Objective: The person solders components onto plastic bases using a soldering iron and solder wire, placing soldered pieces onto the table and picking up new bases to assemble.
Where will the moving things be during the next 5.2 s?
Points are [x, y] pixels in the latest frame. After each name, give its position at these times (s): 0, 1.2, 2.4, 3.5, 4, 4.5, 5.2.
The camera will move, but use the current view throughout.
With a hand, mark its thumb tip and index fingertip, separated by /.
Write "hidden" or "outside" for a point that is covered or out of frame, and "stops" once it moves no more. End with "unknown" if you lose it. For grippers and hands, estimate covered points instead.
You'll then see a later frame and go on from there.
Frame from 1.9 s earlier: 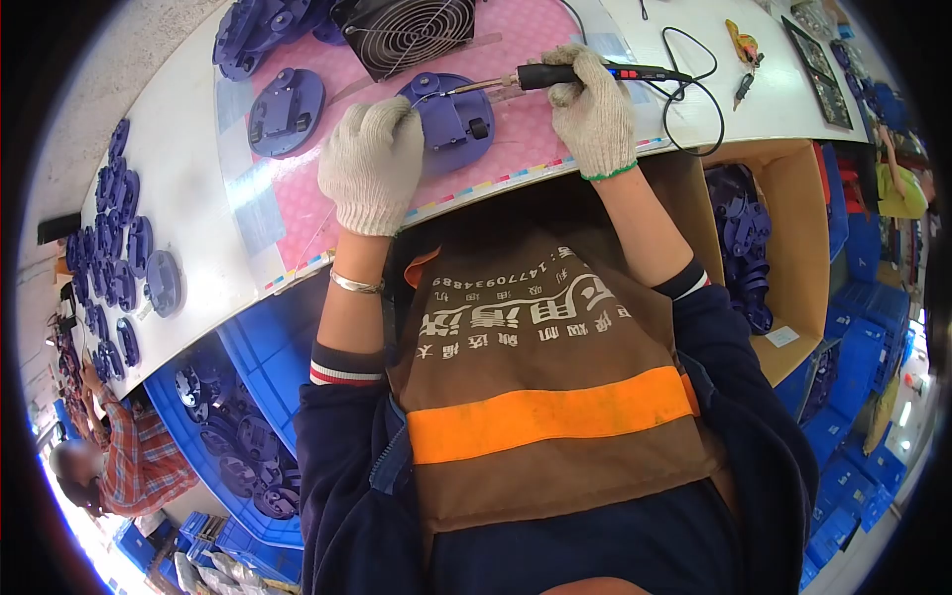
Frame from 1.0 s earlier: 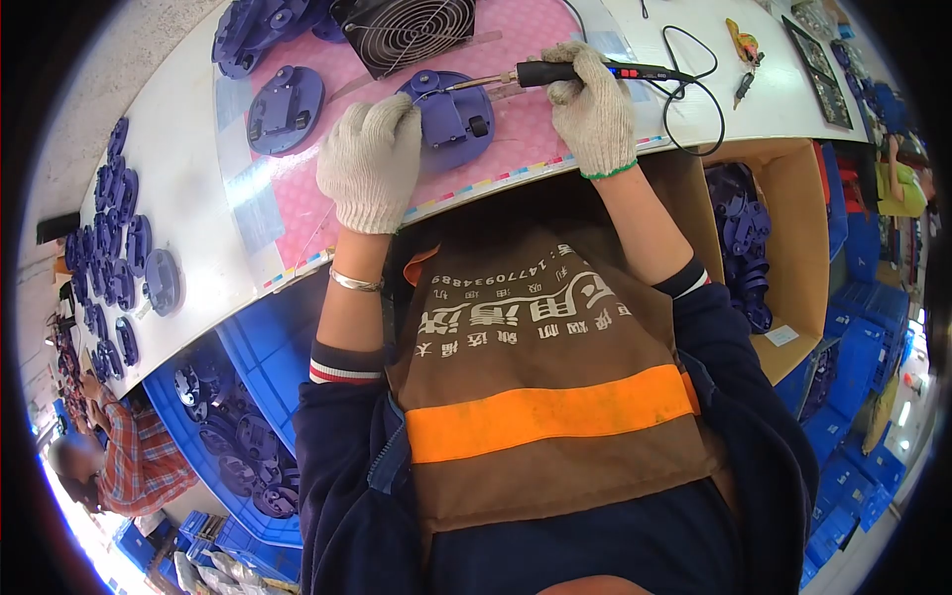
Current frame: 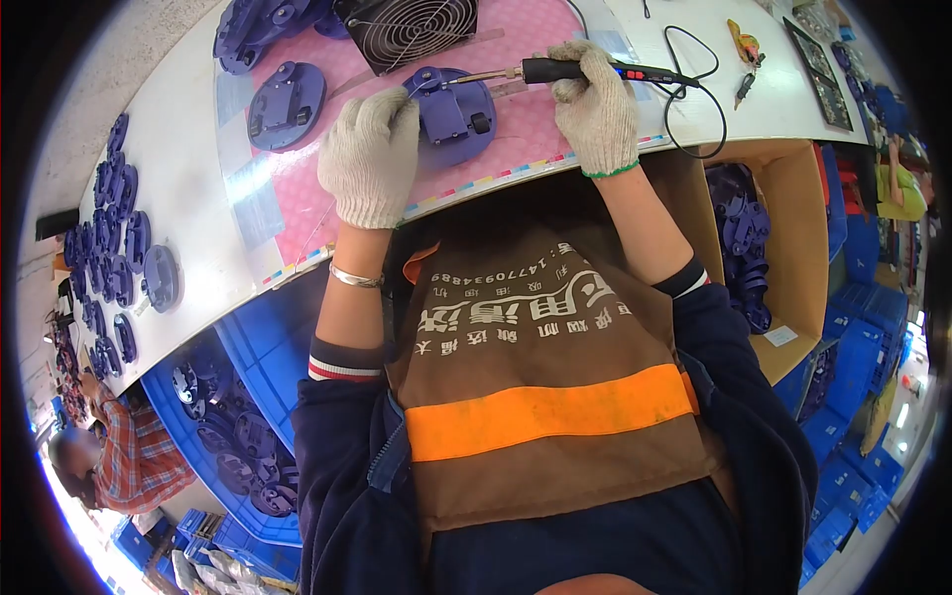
black soldering iron: [558, 70] [543, 103] stops
thin solder wire: [422, 86] [406, 144] [413, 144] [422, 144] [425, 143] [425, 143] [416, 143]
left hand: [407, 106]/[400, 97] [392, 164]/[384, 144] [395, 159]/[389, 143] [401, 157]/[396, 141] [404, 158]/[399, 141] [405, 157]/[400, 141] [401, 159]/[392, 145]
right hand: [571, 71]/[570, 50] [559, 104]/[550, 82] [566, 84]/[547, 76] [568, 85]/[548, 77] [570, 84]/[549, 76] [571, 86]/[550, 78] [579, 80]/[550, 78]

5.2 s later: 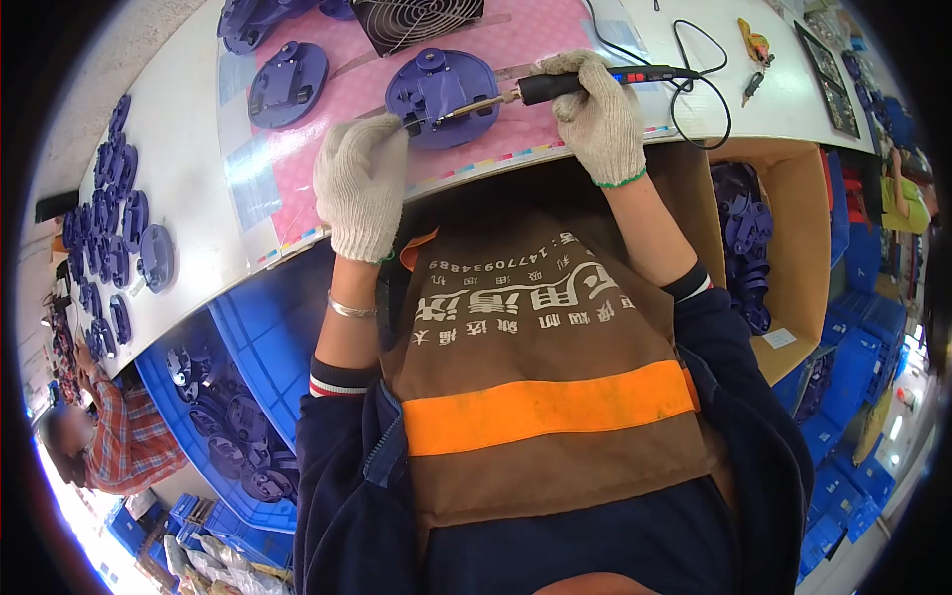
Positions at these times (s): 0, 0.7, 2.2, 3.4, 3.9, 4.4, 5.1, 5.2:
black soldering iron: [553, 86] [547, 87] [548, 86] [536, 68] stops
thin solder wire: [416, 122] [423, 123] [417, 134] [427, 130] [434, 132] [435, 138] [441, 143] [441, 142]
left hand: [401, 137]/[392, 123] [408, 140]/[400, 123] [403, 145]/[397, 130] [405, 143]/[398, 127] [413, 142]/[404, 127] [416, 148]/[409, 132] stops
right hand: [586, 65]/[556, 62] [573, 74]/[553, 65] [565, 88]/[556, 67] [564, 51]/[543, 43] [560, 53]/[539, 45] [562, 52]/[543, 44] [558, 56]/[541, 47] [549, 68]/[541, 50]

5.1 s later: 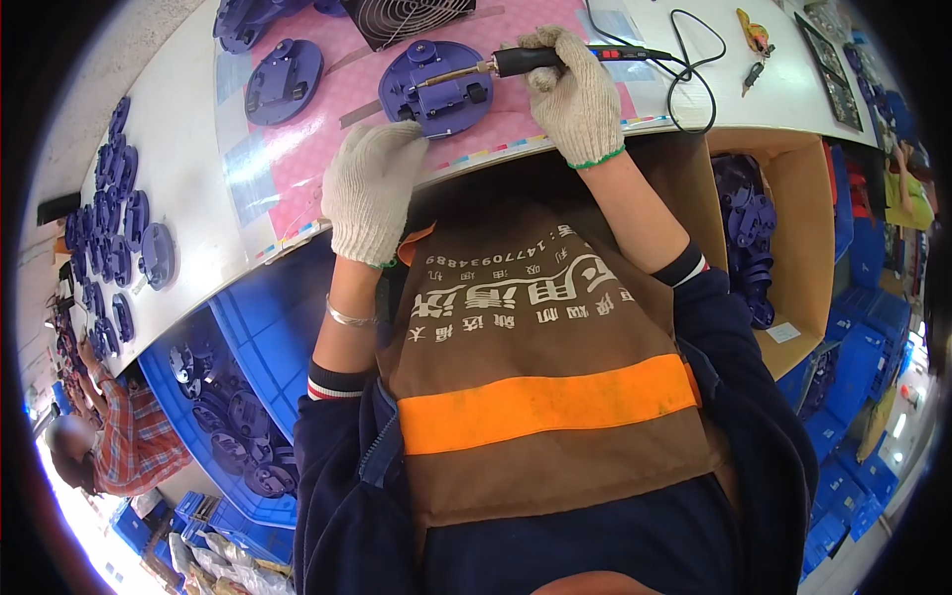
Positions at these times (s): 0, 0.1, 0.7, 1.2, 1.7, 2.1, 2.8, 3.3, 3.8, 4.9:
black soldering iron: [530, 59] [530, 61] [531, 60] [551, 77] [545, 78] stops
thin solder wire: [436, 135] [436, 135] [436, 136] [408, 126] [404, 119] [408, 111] [414, 112] [418, 113] stops
left hand: [416, 145]/[408, 127] [415, 143]/[408, 127] [417, 149]/[411, 135] [387, 139]/[383, 127] [393, 133]/[383, 119] [393, 128]/[385, 107] [396, 123]/[389, 105] [399, 121]/[393, 104] [402, 120]/[395, 103] [407, 119]/[401, 102]
right hand: [552, 46]/[535, 38] [544, 59]/[536, 40] [560, 43]/[540, 35] [579, 59]/[558, 53] [553, 85]/[550, 55] [555, 86]/[549, 56] [560, 70]/[546, 54] [551, 89]/[548, 56] [573, 59]/[547, 52] [571, 63]/[549, 53]

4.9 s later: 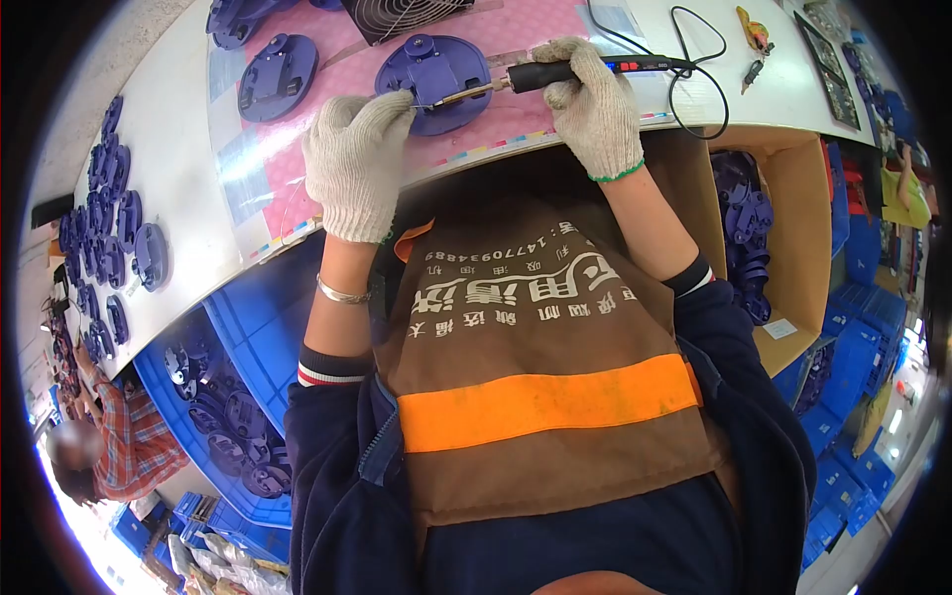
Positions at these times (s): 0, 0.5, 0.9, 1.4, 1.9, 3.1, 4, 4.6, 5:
black soldering iron: [544, 74] [548, 73] [579, 56] [600, 57] [601, 59] [624, 60] [671, 69] [654, 68] [628, 82]
thin solder wire: [421, 106] [419, 105] hidden hidden hidden [404, 192] stops
round purple plastic base: [431, 85] [431, 85] [431, 85] [433, 79] [185, 195] [137, 309] stops
round purple plastic base: [277, 77] [277, 77] [277, 77] [277, 77] [277, 77] [287, 70] [358, 100] stops
left hand: [406, 114]/[400, 97] [403, 116]/[397, 98] [377, 162]/[372, 150] [450, 126]/[390, 41] [225, 205]/[151, 205] [299, 93]/[281, 40] [456, 146]/[470, 136] [486, 92]/[483, 81] [365, 117]/[335, 73]
right hand: [574, 59]/[552, 49] [573, 58]/[551, 50] [606, 43]/[585, 33] [613, 54]/[603, 38] [631, 47]/[613, 37] [652, 46]/[635, 40] [699, 66]/[683, 51] [685, 64]/[670, 49] [652, 65]/[632, 62]

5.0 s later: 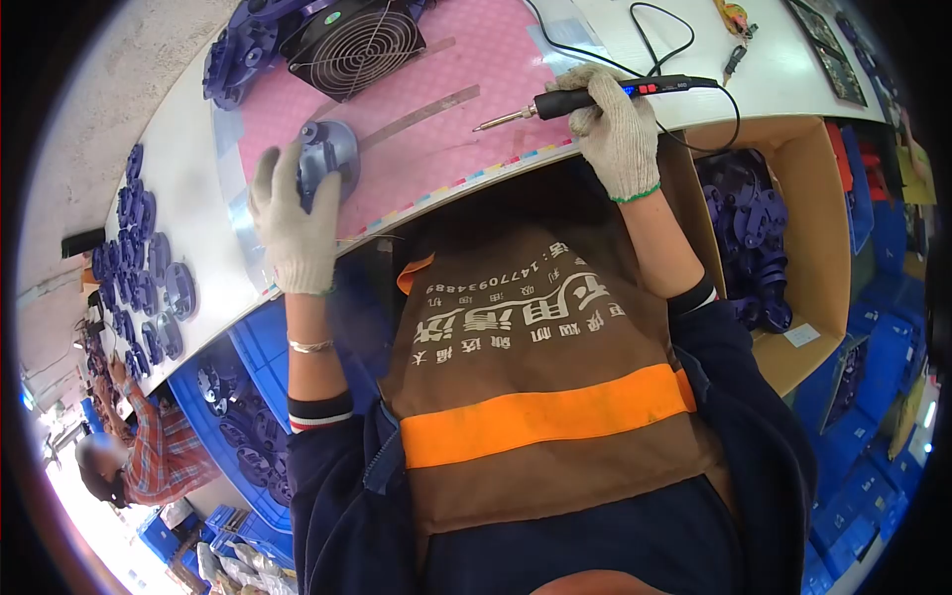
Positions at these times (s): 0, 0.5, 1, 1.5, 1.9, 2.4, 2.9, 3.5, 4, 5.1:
black soldering iron: [568, 101] [570, 105] [571, 105] [575, 90] [492, 73] [478, 79] stops
thin solder wire: [386, 234] [386, 234] [386, 234] [384, 235] [361, 229] [354, 178] stops
round purple plastic base: [323, 164] [322, 164] [361, 154] [383, 153] stops
left hand: [331, 177]/[301, 142] [344, 190]/[302, 157] [379, 190]/[339, 147] [360, 251]/[346, 224] [339, 238]/[336, 224] [325, 203]/[322, 190] stops
right hand: [589, 77]/[570, 79] [588, 83]/[573, 81] [587, 84]/[573, 84] [597, 67]/[579, 60] [514, 46]/[501, 46] [496, 54]/[483, 50] [497, 57]/[483, 53] [499, 58]/[485, 53] [494, 84]/[489, 55] [509, 63]/[487, 55]

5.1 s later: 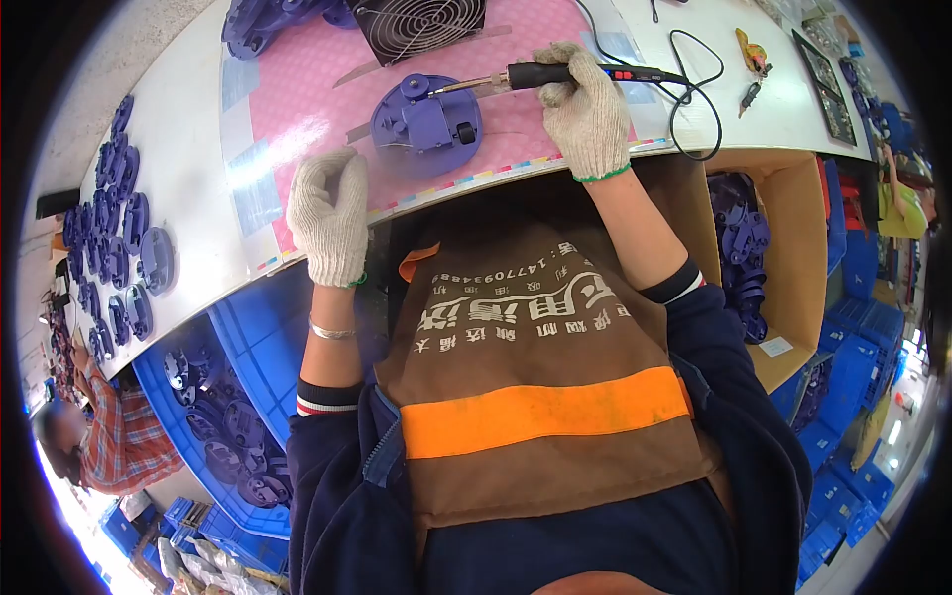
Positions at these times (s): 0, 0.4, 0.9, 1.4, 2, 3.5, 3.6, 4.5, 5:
thin solder wire: [382, 144] [382, 145] [389, 100] [403, 102] stops
left hand: [355, 162]/[351, 155] [355, 162]/[351, 155] [369, 119]/[361, 114] [393, 120]/[382, 113] [392, 119]/[383, 114] [393, 119]/[384, 114] [393, 119]/[383, 114] [396, 118]/[386, 112] [386, 117]/[380, 113]
right hand: [572, 62]/[550, 50] [567, 64]/[550, 50] [562, 66]/[552, 51] [564, 68]/[555, 51] [552, 76]/[549, 51] [564, 67]/[552, 53] [563, 67]/[552, 52] [552, 81]/[552, 55] [574, 63]/[554, 52]

